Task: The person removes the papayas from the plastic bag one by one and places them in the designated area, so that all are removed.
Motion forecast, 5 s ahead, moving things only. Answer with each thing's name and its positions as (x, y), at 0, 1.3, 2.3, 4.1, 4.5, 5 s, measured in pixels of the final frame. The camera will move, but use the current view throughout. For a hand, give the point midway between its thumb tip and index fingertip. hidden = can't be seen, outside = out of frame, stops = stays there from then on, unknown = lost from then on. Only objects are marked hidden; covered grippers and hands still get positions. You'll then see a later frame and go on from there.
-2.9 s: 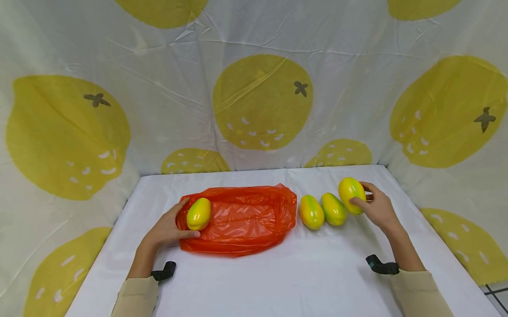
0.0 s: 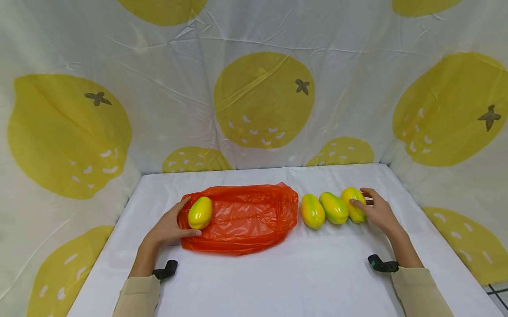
right hand: (352, 194) (351, 187) (322, 180) (264, 190) (251, 195) (239, 198)

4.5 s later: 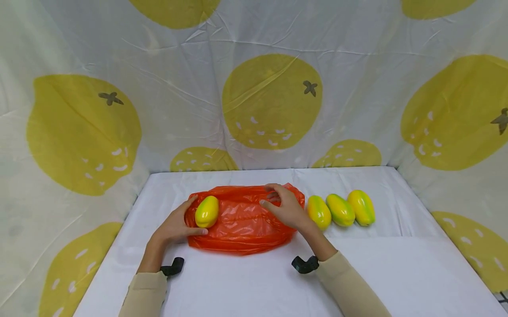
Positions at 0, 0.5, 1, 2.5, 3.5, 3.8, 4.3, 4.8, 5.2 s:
yellow-green papaya: (207, 211) (207, 211) (207, 211) (207, 211) (209, 210) (211, 209) (217, 208) (223, 207) (230, 206)
right hand: (257, 195) (245, 198) (227, 200) (203, 212) (204, 212) (206, 212) (213, 210) (218, 209) (226, 209)

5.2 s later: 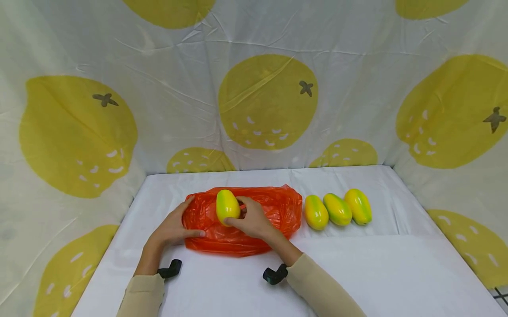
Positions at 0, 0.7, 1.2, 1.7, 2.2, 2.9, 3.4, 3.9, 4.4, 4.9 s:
yellow-green papaya: (228, 207) (240, 202) (251, 200) (262, 197) (277, 192) (297, 190) (310, 190) (322, 189) (337, 188) (354, 189)
right hand: (223, 210) (237, 205) (248, 202) (259, 201) (275, 196) (296, 192) (309, 193) (322, 191) (336, 190) (354, 189)

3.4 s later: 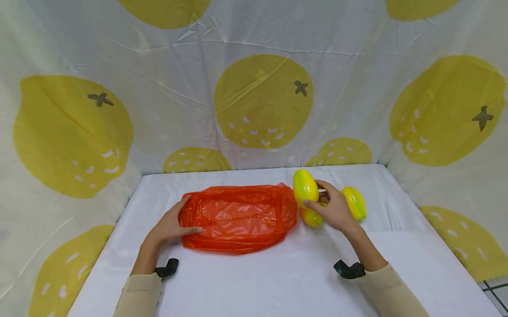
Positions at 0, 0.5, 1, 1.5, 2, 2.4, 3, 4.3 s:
yellow-green papaya: (306, 188) (317, 187) (332, 186) (349, 187) (362, 188) (372, 191) (378, 198) (373, 203)
right hand: (305, 191) (317, 189) (331, 188) (348, 187) (363, 188) (373, 191) (381, 198) (375, 202)

